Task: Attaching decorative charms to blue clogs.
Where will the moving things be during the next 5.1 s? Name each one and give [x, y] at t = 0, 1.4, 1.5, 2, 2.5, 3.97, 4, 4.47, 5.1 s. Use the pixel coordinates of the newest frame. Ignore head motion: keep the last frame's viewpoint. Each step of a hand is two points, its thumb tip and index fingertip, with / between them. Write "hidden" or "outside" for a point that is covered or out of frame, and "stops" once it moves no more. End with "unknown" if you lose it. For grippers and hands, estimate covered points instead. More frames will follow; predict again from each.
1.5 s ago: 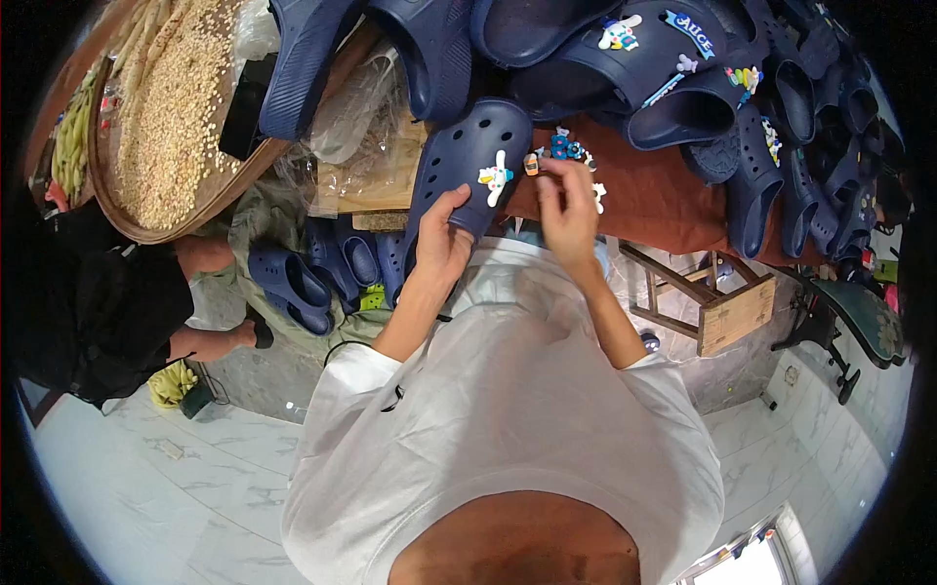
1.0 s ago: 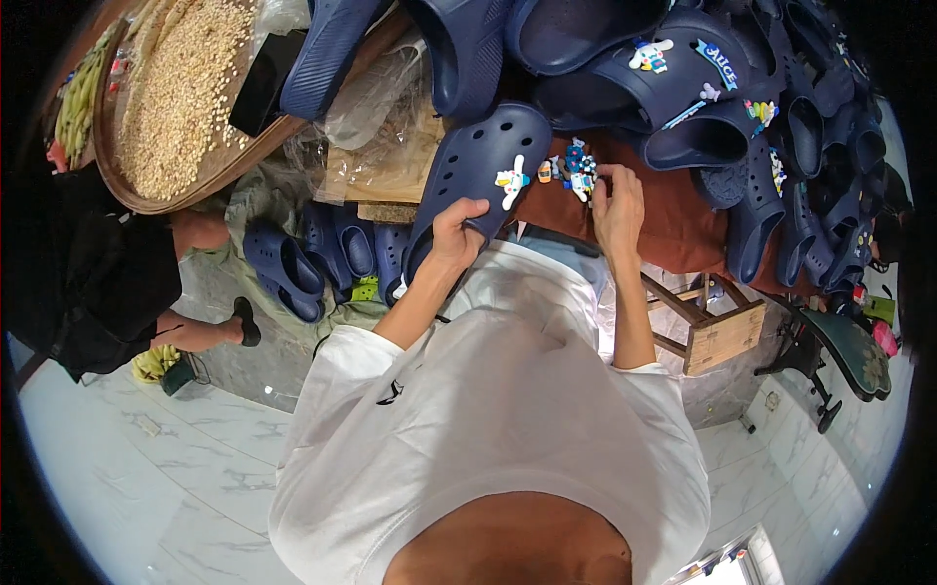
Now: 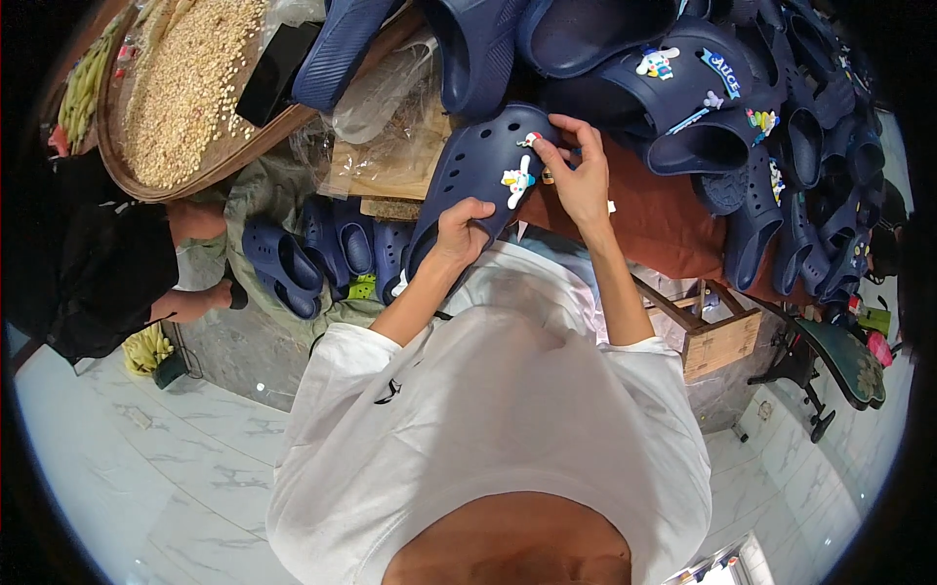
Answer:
navy blue clog: [477, 175] [477, 192] [476, 190] [482, 199] [456, 226] [433, 218] [433, 219] [425, 221] [425, 234]
round red and white charm: [529, 140] [528, 153] [528, 147] [535, 173] [519, 204] [507, 194] [508, 195] [519, 206] [516, 205]
orange and white cup charm: [548, 175] hidden hidden hidden hidden [554, 173] [553, 173] [514, 187] [526, 206]
left hand: [485, 207]/[498, 172] [480, 220]/[501, 185] [481, 214]/[501, 176] [463, 250]/[491, 188] [468, 288]/[490, 241] [466, 259]/[470, 252] [466, 260]/[470, 255] [477, 275]/[473, 258] [474, 293]/[477, 280]
right hand: [539, 143]/[551, 121] [530, 152]/[545, 125] [530, 149]/[547, 122] [547, 175]/[557, 138] [525, 207]/[541, 171] [553, 178]/[561, 171] [554, 176]/[561, 170] [524, 190]/[526, 174] [529, 207]/[531, 157]

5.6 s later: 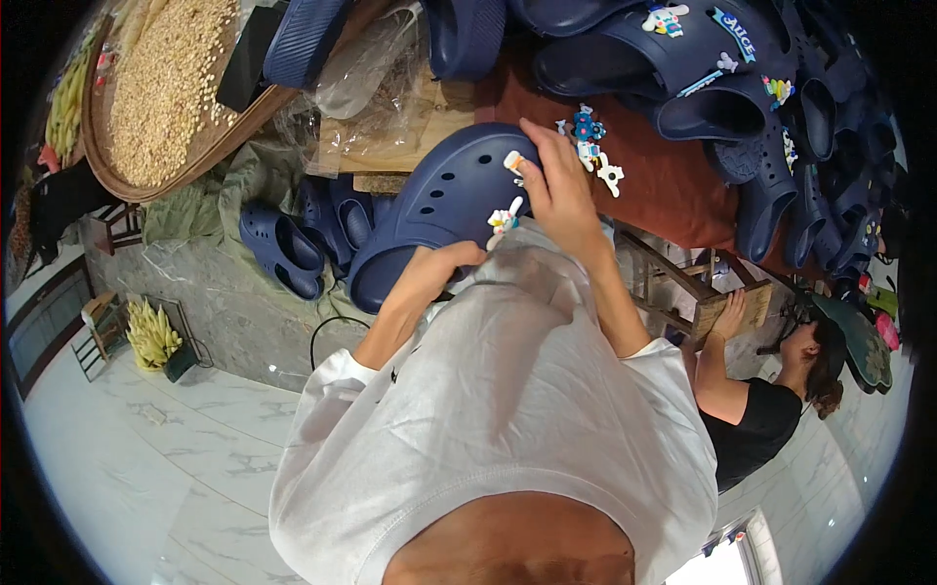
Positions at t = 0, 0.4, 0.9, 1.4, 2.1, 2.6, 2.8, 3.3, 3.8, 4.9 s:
navy blue clog: [447, 202] [450, 192] [440, 189] [440, 184] [438, 195] [436, 199] [436, 187] [447, 162] [467, 153] [466, 162]
round red and white charm: [517, 173] [515, 173] [527, 176] hidden hidden hidden hidden [503, 136] [521, 127] [550, 150]
orange and white cup charm: [515, 162] [502, 154] [515, 158] [528, 158] [546, 158] [521, 141] [511, 135] [486, 120] [503, 113] [537, 131]
brown wedge-shaped charm: hidden hidden [578, 138] [521, 141] [525, 156] [524, 172] [511, 161] [452, 121] [469, 116] [503, 124]
lavender mouse charm: hidden [558, 126] [558, 126] [558, 126] [558, 126] [558, 126] [558, 126] [558, 126] [558, 126] [590, 137]
left hand: [475, 258]/[479, 243] [463, 233]/[463, 202] [474, 226]/[473, 200] [495, 224]/[494, 192] [505, 242]/[503, 219] [490, 247]/[492, 224] [489, 239]/[492, 216] [450, 184]/[451, 171] [466, 173]/[468, 165] [492, 192]/[478, 169]
right hand: [525, 167]/[527, 125] [578, 148]/[577, 130] [577, 139]/[584, 128] [522, 158]/[530, 146] [531, 160]/[558, 124] [523, 175]/[535, 126] [514, 167]/[540, 119] [582, 171]/[585, 153] [587, 157]/[589, 141] [588, 142]/[594, 126]

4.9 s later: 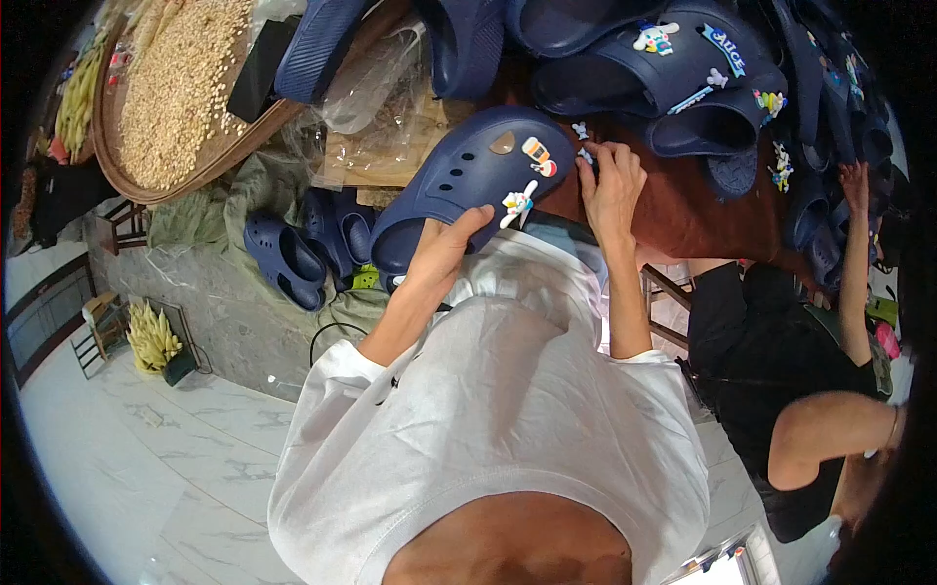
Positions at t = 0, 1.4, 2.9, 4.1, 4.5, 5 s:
navy blue clog: [466, 178] [459, 183] [458, 196] [477, 177] [468, 172] [469, 173]
orange and white cup charm: [534, 149] hidden hidden [580, 176] stops
brown wedge-shaped charm: [502, 142] hidden hidden [553, 161] [560, 160] [550, 163]
lavender mouse charm: [586, 155] [518, 164] [494, 168] [513, 161] [516, 164] [508, 163]
pink and teal lollipop charm: hidden hidden hidden [513, 186] [496, 180] [484, 179]
left hand: [489, 208]/[477, 185] [523, 226]/[516, 187] [477, 217]/[477, 202] [484, 191]/[496, 178] [497, 190]/[496, 172] [488, 186]/[483, 169]
right hand: [585, 160]/[590, 145] [529, 170]/[539, 160] [520, 173]/[530, 164] [535, 188]/[533, 178] [514, 186]/[514, 179] [510, 192]/[508, 182]

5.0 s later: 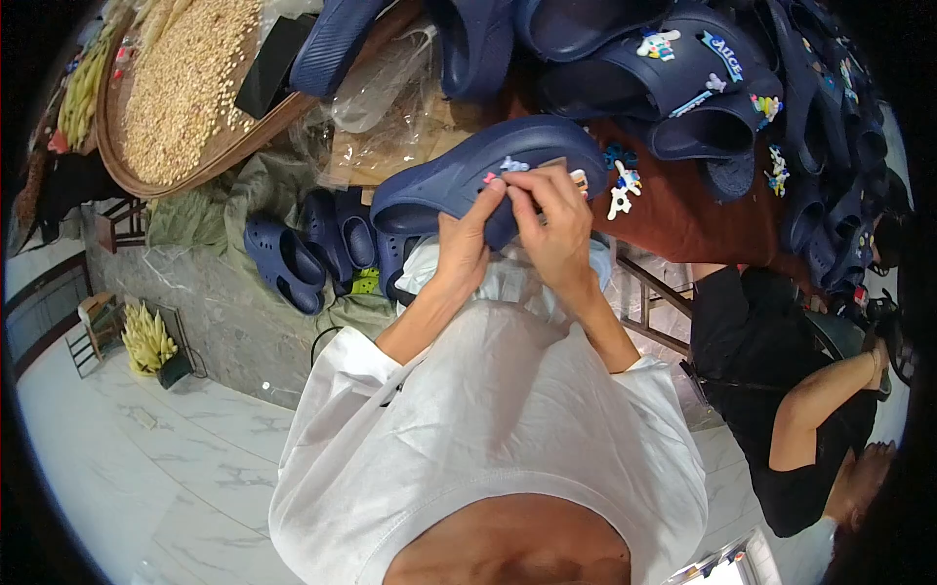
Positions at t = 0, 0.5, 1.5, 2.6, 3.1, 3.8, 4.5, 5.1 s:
navy blue clog: [476, 173] [475, 189] [478, 181] [481, 175] [489, 170] [486, 167] [542, 122] hidden
round red and white charm: hidden [551, 197] hidden hidden [575, 174] [557, 149] [596, 97] hidden
orange and white cup charm: [578, 180] [545, 180] hidden [585, 180] [570, 156] [548, 132] [582, 61] hidden
brown wedge-shaped charm: [555, 164] [516, 167] [550, 154] [564, 161] [543, 142] [515, 127] [540, 45] hidden
lavender mouse charm: [514, 164] [477, 170] [514, 156] [526, 157] [504, 145] [484, 137] [492, 62] hidden
pink and teal lollipop charm: [490, 178] [456, 184] [494, 168] [503, 168] [485, 158] [467, 153] [459, 82] hidden
small pale blue charm: [583, 133] [583, 133] [574, 167] [492, 178] [479, 173] [459, 167] [435, 99] hidden
left hand: [495, 185]/[489, 170] [466, 184]/[459, 171] [473, 188]/[494, 178] [497, 180]/[504, 174] [475, 164]/[482, 158] [476, 191]/[483, 184] [392, 124]/[457, 111] unknown
right hand: [516, 191]/[515, 182] [594, 177]/[593, 166] [572, 178]/[581, 162] [524, 190]/[516, 172] [590, 202]/[588, 189] [538, 196]/[556, 166] [559, 200]/[569, 188] [559, 214]/[556, 207]

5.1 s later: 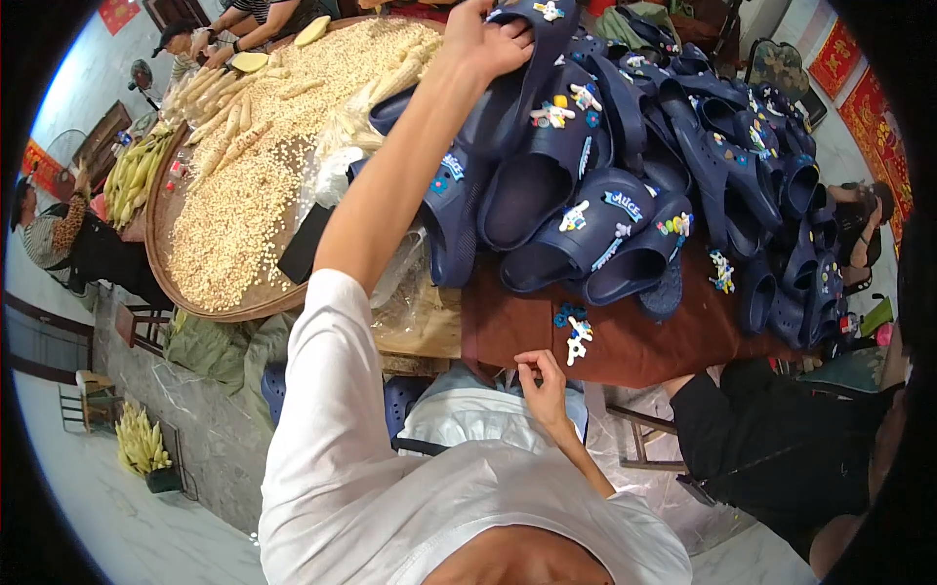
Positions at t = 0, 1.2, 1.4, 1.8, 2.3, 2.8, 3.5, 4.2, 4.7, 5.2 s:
navy blue clog: [401, 402] [401, 402] [401, 402] [395, 407] [350, 410] [450, 371] [467, 344] [478, 343] [468, 341] [467, 339]
white bunny charm: [575, 348] [575, 348] [575, 348] [575, 348] [575, 348] [575, 348] [575, 348] [575, 348] [571, 349] [510, 312]
left hand: [505, 1]/[529, 6] [293, 410]/[290, 404] [378, 429]/[379, 427] [410, 419]/[411, 422] [336, 440]/[337, 438] [402, 385]/[414, 376] [439, 354]/[452, 352] [491, 366]/[499, 353] [474, 331]/[488, 323] [483, 335]/[493, 330]
right hand: [524, 365]/[521, 359] [494, 339]/[490, 332] [495, 340]/[491, 334] [496, 343]/[492, 338] [498, 344]/[494, 339] [524, 347]/[522, 337] [484, 374]/[498, 335] [512, 354]/[514, 331] [568, 354]/[578, 337] [517, 326]/[518, 312]

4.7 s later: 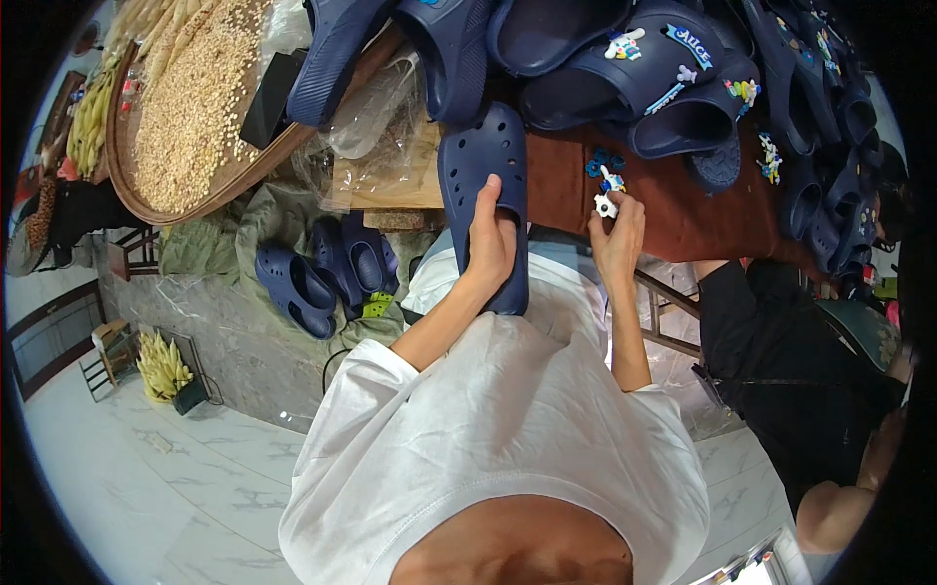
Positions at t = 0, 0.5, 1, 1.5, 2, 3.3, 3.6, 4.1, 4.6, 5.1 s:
navy blue clog: [485, 193] [483, 190] [481, 192] [477, 190] [475, 190] [463, 213] [457, 213] [454, 212] [450, 215] [445, 217]
white bunny charm: [605, 206] [537, 156] [522, 164] [524, 181] [522, 186] [516, 213] [512, 216] [520, 222] [519, 229] [520, 236]
white charm with blue hat: [612, 181] [612, 181] [612, 181] [612, 181] [612, 181] [583, 179] [582, 176] [525, 181] [526, 182] [538, 186]
left hand: [489, 178]/[507, 168] [501, 184]/[513, 177] [501, 188]/[518, 184] [503, 204]/[507, 194] [506, 210]/[506, 197] [477, 216]/[482, 206] [473, 220]/[472, 206] [490, 224]/[486, 205] [487, 224]/[488, 210] [496, 245]/[491, 221]
right hand: [601, 212]/[614, 194] [545, 174]/[546, 156] [531, 168]/[526, 153] [523, 187]/[532, 167] [522, 189]/[533, 175] [581, 188]/[584, 167] [581, 179]/[588, 166] [533, 176]/[545, 169] [534, 176]/[543, 166] [542, 190]/[549, 171]

